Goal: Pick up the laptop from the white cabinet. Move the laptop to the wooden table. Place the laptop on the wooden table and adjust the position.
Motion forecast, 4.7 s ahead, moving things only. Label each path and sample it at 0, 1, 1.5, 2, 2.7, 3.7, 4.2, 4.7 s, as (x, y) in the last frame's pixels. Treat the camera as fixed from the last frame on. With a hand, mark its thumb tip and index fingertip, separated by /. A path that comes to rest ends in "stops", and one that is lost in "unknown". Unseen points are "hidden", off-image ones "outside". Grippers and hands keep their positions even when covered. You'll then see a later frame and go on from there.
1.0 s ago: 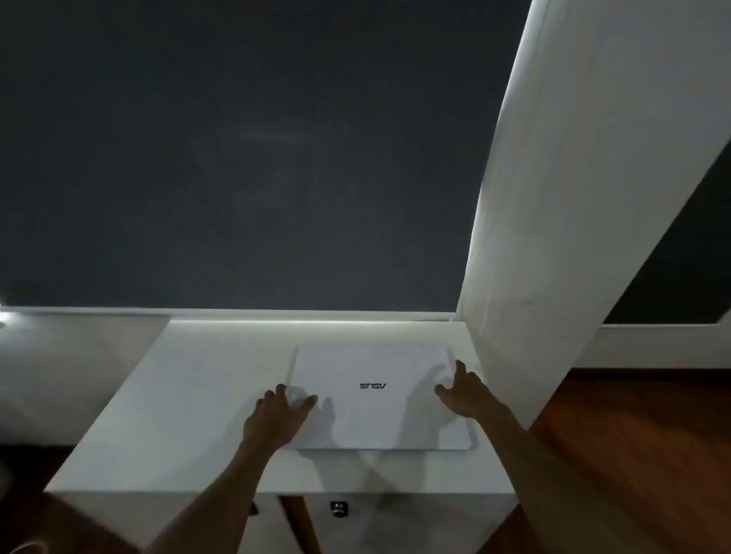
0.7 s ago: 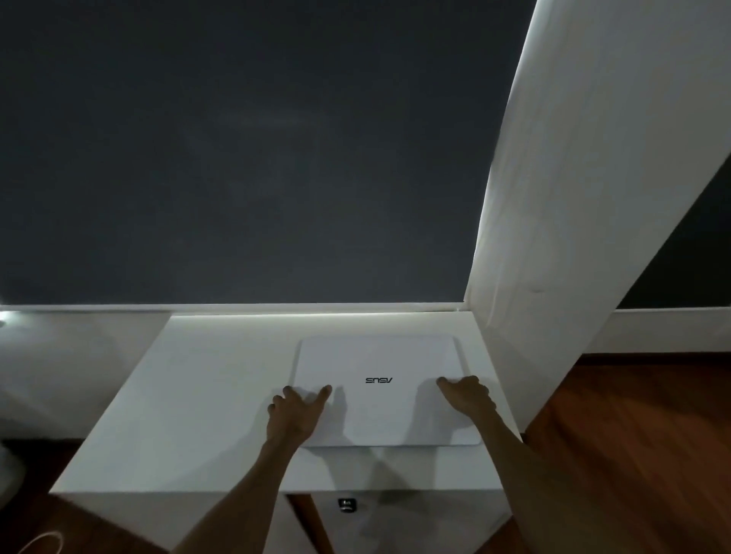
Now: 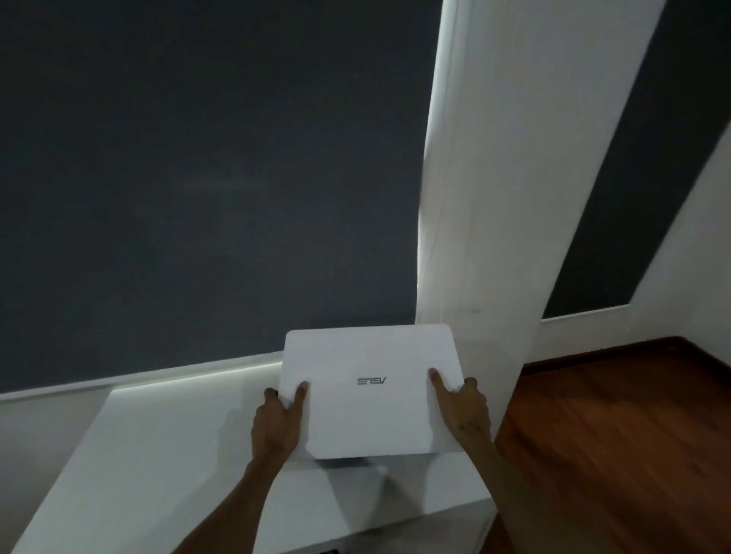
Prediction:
white ASUS laptop: (372, 390) outside outside outside outside outside outside outside
left hand: (304, 384)/(285, 402) outside outside outside outside outside outside outside
right hand: (434, 370)/(459, 387) outside outside outside outside outside outside outside

